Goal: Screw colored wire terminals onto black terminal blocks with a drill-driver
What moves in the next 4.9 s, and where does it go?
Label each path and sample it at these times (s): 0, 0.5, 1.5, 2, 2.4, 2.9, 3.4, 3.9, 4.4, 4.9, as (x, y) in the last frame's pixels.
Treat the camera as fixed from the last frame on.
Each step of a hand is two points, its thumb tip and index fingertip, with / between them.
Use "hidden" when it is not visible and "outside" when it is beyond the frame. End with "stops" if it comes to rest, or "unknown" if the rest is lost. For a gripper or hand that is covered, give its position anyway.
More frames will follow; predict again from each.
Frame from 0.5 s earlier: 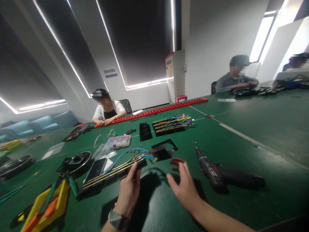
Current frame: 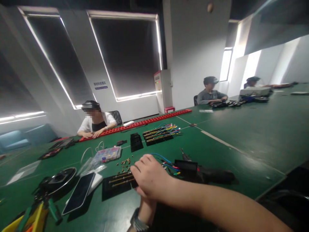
black cordless drill-driver: (208, 175) (208, 175) (208, 175) (193, 167) (193, 161) (193, 166) (172, 173) stops
black wired strip with attached terminal block: (131, 180) (146, 166) (211, 143) stops
black terminal block with brass contacts: (137, 146) (137, 146) (137, 146) (138, 145) (140, 144) (138, 180) (136, 192) (136, 194) (134, 200) (138, 205)
black strip with brass rails and colored wires: (159, 139) (159, 139) (159, 139) (159, 139) (159, 139) (159, 139) (159, 139) (156, 141) (150, 155) (146, 155)
right hand: (134, 184)/(133, 172) (144, 163)/(144, 157) (196, 145)/(195, 140) (192, 168)/(190, 163) (192, 167)/(189, 161) (192, 166)/(190, 162) (171, 151)/(172, 149) (151, 145)/(150, 141) (151, 161)/(149, 156) (141, 173)/(136, 168)

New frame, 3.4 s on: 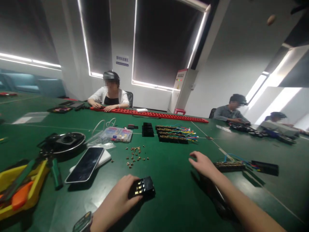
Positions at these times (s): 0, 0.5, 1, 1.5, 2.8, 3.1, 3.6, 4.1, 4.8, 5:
black terminal block with brass contacts: (143, 188) (137, 186) (141, 194) (155, 203) (147, 202) (149, 201) (145, 196) (136, 188) stops
black strip with brass rails and colored wires: (173, 140) (170, 139) (168, 154) (173, 155) (173, 155) (173, 155) (173, 155) (173, 155) (180, 158) (182, 159)
left hand: (139, 197)/(140, 185) (138, 199)/(139, 187) (145, 215)/(140, 177) (138, 209)/(155, 188) (147, 217)/(138, 192) (146, 218)/(138, 192) (145, 210)/(135, 189) (137, 193)/(127, 183) (134, 192)/(126, 182) (135, 191)/(129, 175)
right hand: (189, 158)/(190, 156) (164, 142)/(164, 137) (164, 160)/(163, 153) (152, 168)/(147, 160) unknown

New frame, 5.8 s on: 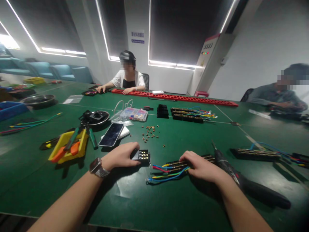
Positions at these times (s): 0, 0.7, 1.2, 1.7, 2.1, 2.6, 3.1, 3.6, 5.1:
black terminal block with brass contacts: (141, 156) (141, 156) (141, 155) (141, 155) (141, 161) (140, 161) (142, 163) (141, 164) (146, 163)
black strip with brass rails and colored wires: (191, 164) (197, 159) (200, 160) (199, 160) (198, 161) (198, 161) (197, 161) (194, 159) (194, 159)
left hand: (139, 163)/(138, 153) (135, 160)/(140, 151) (136, 160)/(140, 151) (135, 160)/(141, 151) (132, 162)/(141, 155) (133, 163)/(141, 156) (140, 171)/(142, 159) (141, 172)/(142, 159) (143, 171)/(148, 158)
right hand: (192, 170)/(181, 164) (165, 177)/(162, 174) (165, 174)/(161, 170) (164, 175)/(161, 171) (161, 168)/(163, 166) (158, 171)/(164, 167) (162, 168)/(160, 166) (155, 182)/(159, 184) (164, 172)/(160, 171)

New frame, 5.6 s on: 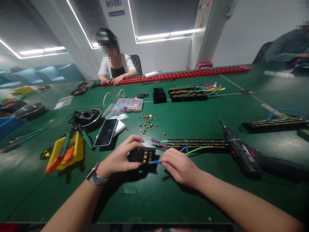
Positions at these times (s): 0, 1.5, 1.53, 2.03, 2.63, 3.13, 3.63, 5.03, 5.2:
black terminal block with brass contacts: (144, 155) (128, 155) (128, 155) (138, 153) (146, 151) (185, 162) (191, 155) (182, 149) (182, 148)
black strip with brass rails and colored wires: (196, 146) (177, 154) (174, 158) (121, 176) (103, 197) (134, 171) (135, 171) (131, 167) (131, 166)
left hand: (141, 163)/(145, 149) (138, 168)/(135, 136) (142, 174)/(135, 137) (124, 192)/(99, 173) (90, 220)/(105, 189) (132, 180)/(143, 164) (150, 158)/(155, 155) (174, 147)/(172, 151) (177, 145)/(173, 152)
right hand: (164, 165)/(159, 165) (160, 151)/(163, 130) (156, 152)/(161, 131) (101, 186)/(116, 159) (144, 166)/(138, 148) (196, 165)/(187, 154) (201, 159)/(199, 154) (190, 155)/(185, 147) (189, 156)/(185, 147)

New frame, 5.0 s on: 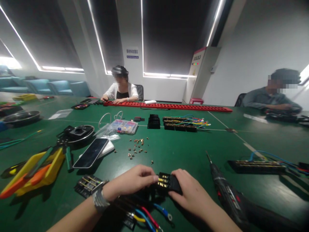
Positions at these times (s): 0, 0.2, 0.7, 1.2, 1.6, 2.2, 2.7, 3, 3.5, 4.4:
black terminal block with brass contacts: (168, 182) (167, 182) (166, 184) (165, 184) (165, 186) (161, 187) stops
black strip with brass rails and colored wires: (106, 200) (107, 198) (92, 201) stops
left hand: (158, 179)/(156, 184) (161, 177)/(157, 186) (152, 177)/(149, 184) (153, 179)/(148, 187) (154, 179)/(149, 187) (147, 178)/(147, 184) (144, 167)/(144, 173) (143, 168)/(144, 173) (144, 167)/(142, 173) (137, 171)/(142, 169)
right hand: (175, 192)/(171, 180) (174, 193)/(170, 181) (171, 193)/(169, 180) (169, 194)/(168, 181) (168, 195)/(168, 179) (151, 162)/(152, 161) (146, 166)/(148, 166) (147, 166)/(148, 165) (145, 169)/(146, 167) (147, 168)/(148, 166)

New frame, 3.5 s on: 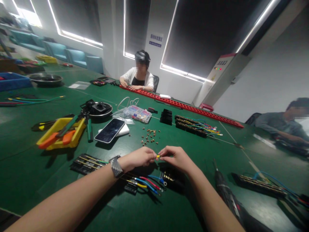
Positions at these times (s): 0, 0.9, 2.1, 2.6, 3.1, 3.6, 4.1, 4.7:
black cordless drill-driver: (234, 206) (234, 206) (234, 206) (234, 206) (236, 213) (243, 198) (232, 195) (217, 186)
left hand: (159, 157)/(156, 161) (150, 158)/(155, 157) (157, 174)/(157, 175) (158, 174)/(156, 176) (159, 174)/(157, 176) stops
right hand: (160, 159)/(160, 157) (160, 158)/(162, 157) (175, 188)/(167, 176) (184, 183)/(181, 167) (241, 223)/(230, 200) (227, 203)/(227, 200) (228, 218)/(235, 228) (211, 199)/(224, 221)

